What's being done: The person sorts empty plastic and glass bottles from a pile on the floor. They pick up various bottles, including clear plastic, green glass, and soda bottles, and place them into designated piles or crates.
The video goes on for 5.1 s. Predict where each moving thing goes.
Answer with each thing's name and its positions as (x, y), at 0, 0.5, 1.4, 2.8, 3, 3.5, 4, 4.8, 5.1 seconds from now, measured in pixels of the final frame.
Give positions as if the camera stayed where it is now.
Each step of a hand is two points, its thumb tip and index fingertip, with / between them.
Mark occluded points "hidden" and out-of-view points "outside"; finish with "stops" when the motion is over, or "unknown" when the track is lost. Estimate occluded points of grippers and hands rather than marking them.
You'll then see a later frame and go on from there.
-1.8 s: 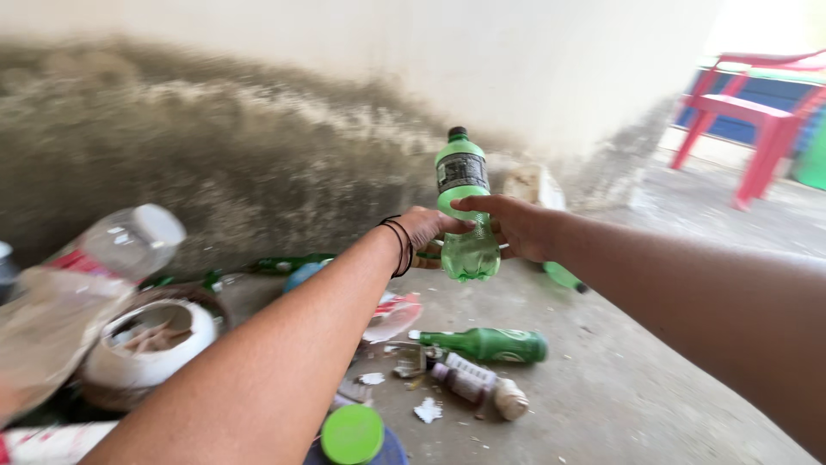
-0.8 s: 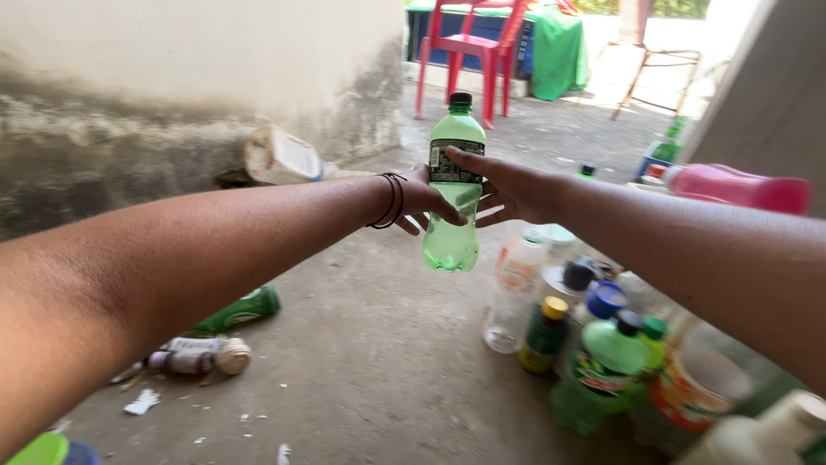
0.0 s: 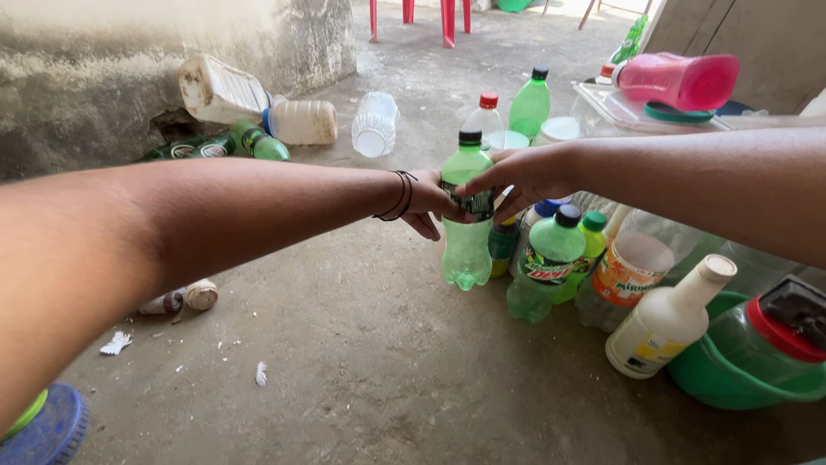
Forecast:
green plastic bottle with black cap and dark label: (467, 214) (471, 242) (482, 236) stops
ball of off-white twine: (200, 296) (200, 296) (200, 296) (200, 296) (196, 275) (221, 270) (288, 269) (388, 168) (453, 124)
left hand: (470, 221)/(458, 203) (481, 241)/(466, 225) (451, 229)/(444, 225) (175, 283)/(177, 291) (195, 287)/(200, 289) (226, 273)/(224, 273) (283, 251)/(287, 266) (390, 146)/(395, 161) (448, 95)/(457, 115)
right hand: (463, 190)/(459, 196) (480, 211)/(474, 203) (472, 175)/(474, 170) (214, 251)/(218, 258) (215, 260)/(217, 263) (234, 255)/(235, 261) (298, 253)/(306, 260) (398, 156)/(394, 156) (460, 103)/(461, 116)

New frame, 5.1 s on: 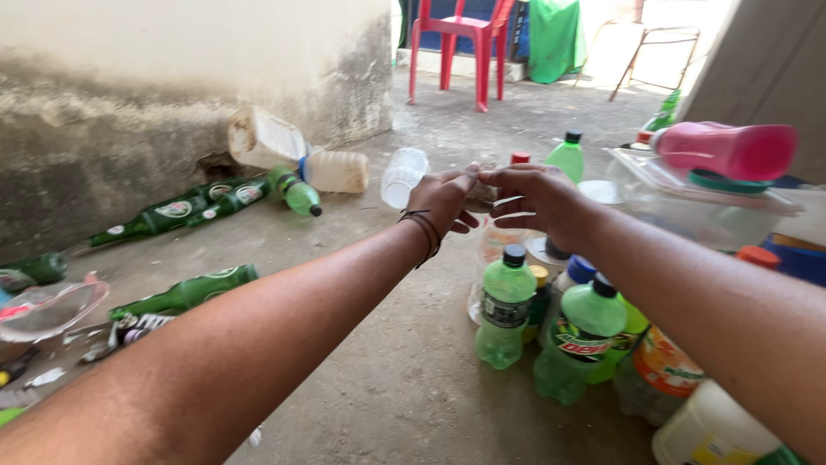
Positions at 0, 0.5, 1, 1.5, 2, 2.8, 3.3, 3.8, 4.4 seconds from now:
ball of off-white twine: (479, 194) (581, 225) (600, 242) (598, 242) (595, 242) (600, 245) stops
small brown medicine bottle: (142, 335) (142, 335) (142, 335) (142, 335) (142, 335) (142, 335) hidden hidden (176, 324)
left hand: (476, 165)/(484, 184) (590, 194)/(572, 222) (609, 201)/(586, 229) (604, 198)/(582, 225) (596, 197)/(572, 225) (512, 147)/(491, 136) (346, 202)/(316, 174) (218, 253)/(194, 243) (131, 320)/(137, 334)
right hand: (487, 174)/(488, 186) (585, 208)/(587, 215) (595, 244)/(605, 243) (605, 255)/(610, 246) (603, 246)/(615, 229) (536, 181)/(537, 166) (385, 218)/(382, 184) (256, 286)/(255, 262) (187, 338)/(180, 316)

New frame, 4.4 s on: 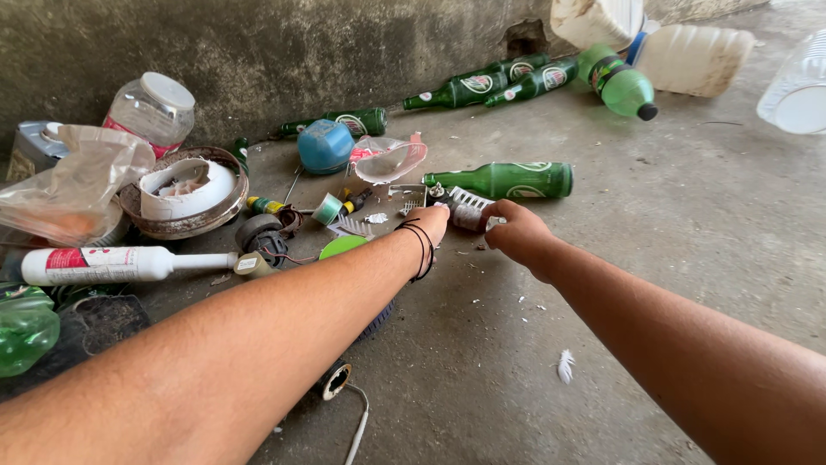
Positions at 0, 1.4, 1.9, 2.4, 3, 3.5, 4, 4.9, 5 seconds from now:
small brown medicine bottle: (466, 217) (598, 277) (777, 346) outside outside outside outside hidden hidden
left hand: (445, 203)/(439, 216) (598, 298)/(594, 272) (771, 380)/(750, 326) outside outside outside outside (566, 238)/(547, 169) (544, 235)/(523, 170)
right hand: (494, 244)/(486, 216) (605, 309)/(596, 281) (791, 383)/(776, 358) outside outside outside outside (628, 248)/(647, 178) (596, 239)/(614, 175)

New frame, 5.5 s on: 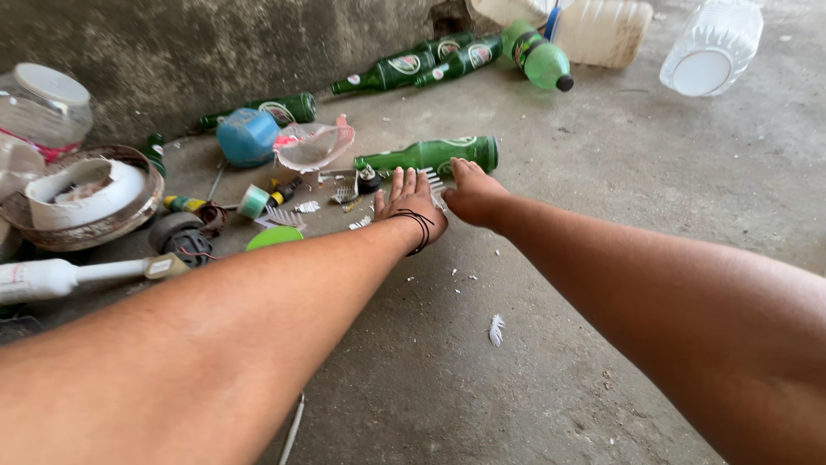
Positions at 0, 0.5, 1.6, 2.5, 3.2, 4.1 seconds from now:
white comb-like plastic piece: (432, 183) (433, 182) (578, 205) outside outside hidden
left hand: (435, 205)/(417, 168) (439, 199)/(431, 194) (572, 196)/(564, 196) outside outside outside
right hand: (441, 190)/(452, 152) (441, 193)/(441, 192) (599, 186)/(590, 194) outside unknown

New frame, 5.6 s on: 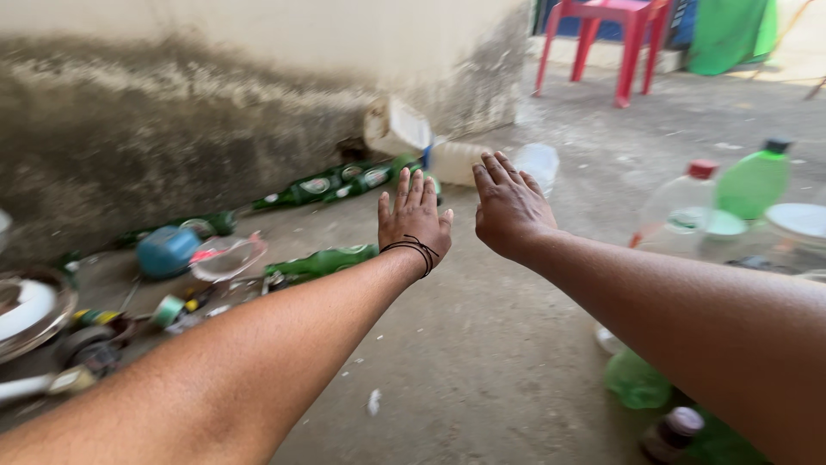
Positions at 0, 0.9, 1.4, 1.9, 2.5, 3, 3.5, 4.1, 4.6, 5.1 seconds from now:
lime green round lid: (181, 344) (181, 344) (216, 340) (266, 325) (350, 302) (440, 278) (568, 225) outside outside hidden
left hand: (446, 212)/(426, 175) (244, 307)/(219, 276) (199, 337)/(184, 341) (247, 313)/(245, 319) (335, 289)/(329, 295) (429, 253)/(427, 263) (535, 222)/(532, 197) (734, 148)/(727, 146) outside outside
right hand: (485, 204)/(481, 163) (268, 298)/(257, 268) (230, 330)/(232, 320) (276, 309)/(275, 304) (367, 292)/(368, 288) (469, 279)/(464, 275) (594, 234)/(587, 225) outside outside outside

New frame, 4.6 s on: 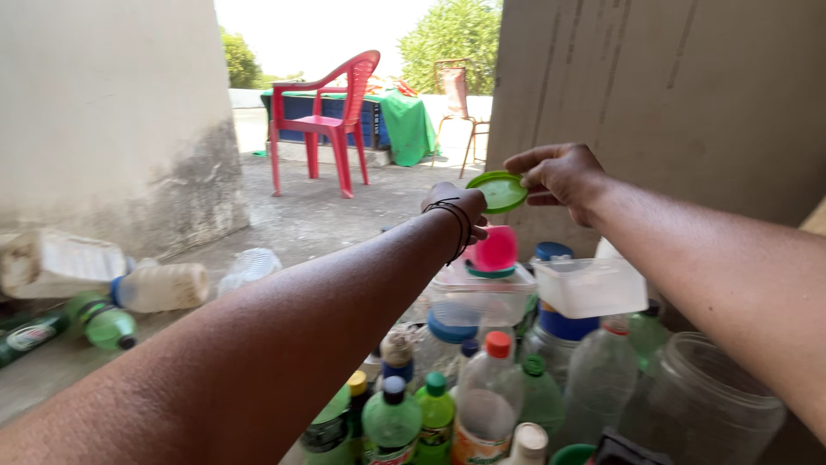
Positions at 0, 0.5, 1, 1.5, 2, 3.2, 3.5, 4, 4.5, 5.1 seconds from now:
lime green round lid: (497, 192) (636, 245) (623, 292) (623, 292) (623, 292) hidden hidden hidden hidden hidden
left hand: (475, 201)/(477, 208) (572, 241)/(574, 254) (568, 253)/(570, 266) (543, 236)/(532, 236) (402, 221)/(391, 211) (49, 438)/(3, 406) outside outside outside outside
right hand: (526, 179)/(509, 166) (603, 235)/(593, 236) (584, 257)/(582, 254) (560, 231)/(558, 228) (434, 207)/(437, 194) (84, 422)/(89, 378) outside outside outside outside

